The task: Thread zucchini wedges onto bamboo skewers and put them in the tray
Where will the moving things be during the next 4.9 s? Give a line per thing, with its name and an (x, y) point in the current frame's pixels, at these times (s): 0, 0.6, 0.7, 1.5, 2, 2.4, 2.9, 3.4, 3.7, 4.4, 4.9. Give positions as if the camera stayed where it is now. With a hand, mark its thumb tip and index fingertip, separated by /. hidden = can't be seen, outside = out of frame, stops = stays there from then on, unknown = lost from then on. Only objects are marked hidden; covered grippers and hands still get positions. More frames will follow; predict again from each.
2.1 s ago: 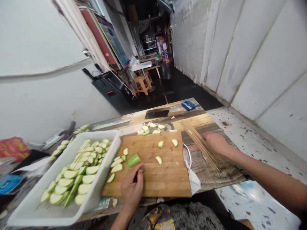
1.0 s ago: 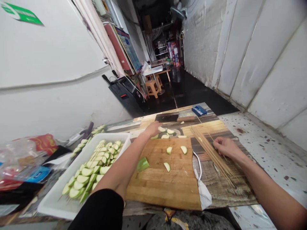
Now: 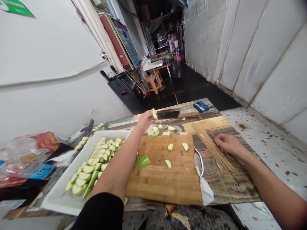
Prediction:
bamboo skewer: (215, 139) (178, 154) (182, 166) (175, 163) (156, 168) (158, 165) (158, 163) (157, 163) (158, 164) (159, 164) (160, 162)
half-moon zucchini wedge: (154, 114) (162, 151) (165, 155) (145, 152) (142, 149) (143, 149) (144, 149) (143, 149) (143, 150) (147, 150) (150, 149)
left hand: (153, 114)/(157, 113) (158, 145)/(164, 142) (161, 150)/(165, 144) (146, 152)/(147, 149) (138, 148)/(139, 147) (140, 148)/(139, 147) (140, 148)/(140, 147) (140, 148)/(140, 147) (140, 148)/(141, 148) (144, 150)/(145, 148) (146, 146)/(148, 146)
right hand: (216, 141)/(217, 144) (190, 173)/(185, 167) (188, 174)/(186, 173) (178, 174)/(172, 162) (176, 183)/(168, 175) (177, 184)/(167, 176) (176, 182)/(167, 174) (176, 184)/(166, 174) (176, 184)/(167, 175) (174, 183)/(166, 175) (168, 175)/(163, 172)

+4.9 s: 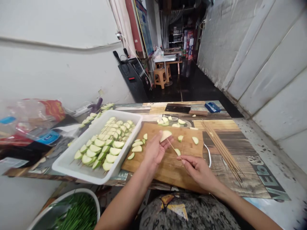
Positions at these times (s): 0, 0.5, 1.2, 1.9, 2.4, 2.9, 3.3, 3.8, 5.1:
bamboo skewer: (174, 149) (175, 148) (175, 147) (192, 144) (210, 143) (195, 150) (182, 150) (180, 150) (180, 147)
half-moon zucchini wedge: (166, 135) (167, 137) (169, 137) (188, 136) (208, 136) (191, 145) (182, 150) (180, 150) (180, 147)
half-moon zucchini wedge: hidden hidden hidden hidden hidden (176, 126) (163, 127) (165, 129) (169, 129)
left hand: (162, 132)/(164, 132) (165, 133)/(167, 133) (166, 134)/(168, 134) (179, 130)/(183, 132) (185, 125)/(187, 123) (177, 122)/(179, 123) (162, 126)/(166, 124) (164, 127)/(167, 126) (168, 125)/(168, 126)
right hand: (183, 161)/(176, 158) (183, 159)/(176, 157) (182, 157)/(175, 155) (197, 153)/(192, 154) (215, 153)/(208, 153) (204, 164)/(197, 163) (196, 168)/(189, 168) (195, 168)/(188, 167) (192, 165)/(185, 163)

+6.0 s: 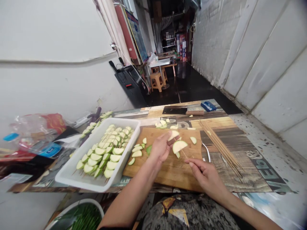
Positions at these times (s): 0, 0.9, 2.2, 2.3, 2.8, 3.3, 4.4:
bamboo skewer: (181, 148) (199, 141) (180, 151) stops
half-moon zucchini wedge: (179, 146) (197, 139) (180, 150) stops
half-moon zucchini wedge: (173, 135) (194, 132) (174, 143) (174, 144) (174, 144) (174, 144) (175, 141)
left hand: (171, 132)/(173, 132) (162, 123)/(163, 123) (162, 130)/(162, 128) (162, 130)/(162, 129) (163, 130)/(164, 129) (163, 130)/(165, 129) (167, 129)/(169, 128)
right hand: (191, 164)/(184, 163) (207, 157)/(202, 155) (194, 169)/(188, 167) (194, 168)/(188, 166) (193, 168)/(187, 166) (194, 168)/(187, 166) (192, 168)/(185, 164)

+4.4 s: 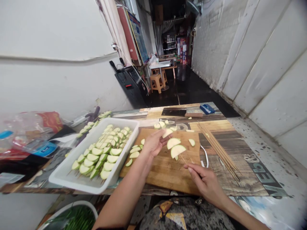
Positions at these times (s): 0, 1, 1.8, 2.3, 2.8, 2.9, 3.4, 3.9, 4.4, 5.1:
bamboo skewer: (178, 151) (181, 147) (183, 147) (178, 151) (179, 151) (178, 151) (181, 151) (187, 147) (190, 148) (179, 154)
half-moon zucchini wedge: (178, 151) (180, 146) (188, 154) (184, 160) (184, 159) (182, 160) (185, 158) (191, 155) (193, 155) (185, 162)
half-moon zucchini wedge: (173, 143) (175, 139) (177, 136) (174, 141) (178, 151) (177, 152) (180, 149) (186, 147) (189, 147) (179, 154)
half-moon zucchini wedge: (167, 133) (171, 132) (174, 129) (168, 135) (168, 134) (166, 136) (176, 142) (182, 140) (184, 140) (174, 147)
half-moon zucchini wedge: hidden hidden hidden hidden hidden hidden hidden hidden (163, 122) (161, 131)
left hand: (166, 130)/(168, 130) (168, 131)/(172, 130) (187, 147)/(188, 149) (171, 137)/(174, 137) (163, 132)/(170, 133) (163, 131)/(167, 132) (175, 138)/(179, 140) (162, 128)/(160, 126) (164, 123)/(165, 123) (158, 130)/(161, 129)
right hand: (190, 170)/(183, 167) (191, 165)/(185, 162) (191, 163)/(185, 160) (189, 169)/(182, 166) (190, 167)/(183, 164) (190, 169)/(181, 166) (190, 166)/(183, 163) (197, 163)/(190, 160) (199, 164)/(192, 161) (191, 171)/(185, 169)

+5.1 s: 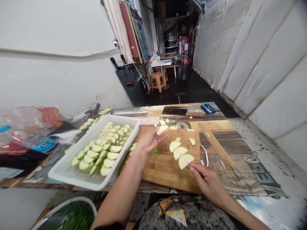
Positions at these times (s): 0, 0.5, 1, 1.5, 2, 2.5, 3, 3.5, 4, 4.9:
half-moon zucchini wedge: (162, 130) (163, 130) (163, 131) (163, 131) (164, 131) (164, 131) (164, 130) (163, 130) (166, 132) (171, 132)
left hand: (159, 128)/(162, 127) (160, 128)/(162, 127) (160, 129)/(162, 128) (161, 129)/(163, 128) (161, 128)/(163, 128) (161, 128)/(164, 127) (161, 128)/(163, 127) (161, 128)/(164, 127) (163, 129)/(166, 129) (168, 128)/(170, 128)

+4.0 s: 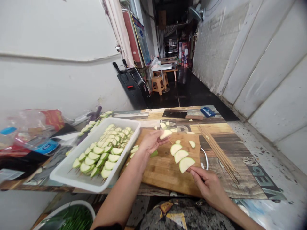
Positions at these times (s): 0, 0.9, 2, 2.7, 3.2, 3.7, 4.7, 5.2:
bamboo skewer: (181, 155) (181, 154) (180, 152) (114, 142) (86, 151) hidden hidden hidden
half-moon zucchini wedge: (187, 164) (186, 163) (185, 158) (123, 138) (92, 143) hidden hidden hidden
half-moon zucchini wedge: (181, 155) (181, 154) (180, 152) (117, 140) (87, 150) hidden hidden hidden
half-moon zucchini wedge: (176, 149) (176, 147) (175, 146) (110, 143) (81, 156) hidden hidden hidden
half-moon zucchini wedge: (166, 134) (171, 135) (169, 140) (102, 147) (74, 163) hidden hidden hidden
left hand: (164, 131)/(167, 132) (168, 131)/(170, 131) (161, 136)/(168, 136) (144, 166)/(145, 158) (146, 166)/(150, 159) (146, 168)/(147, 161) (158, 152)/(155, 144) (160, 152)/(157, 145)
right hand: (192, 173)/(184, 168) (191, 172)/(184, 170) (190, 166)/(186, 161) (127, 135)/(129, 138) (94, 139)/(97, 139) (193, 125)/(190, 122) (221, 141)/(220, 144) unknown

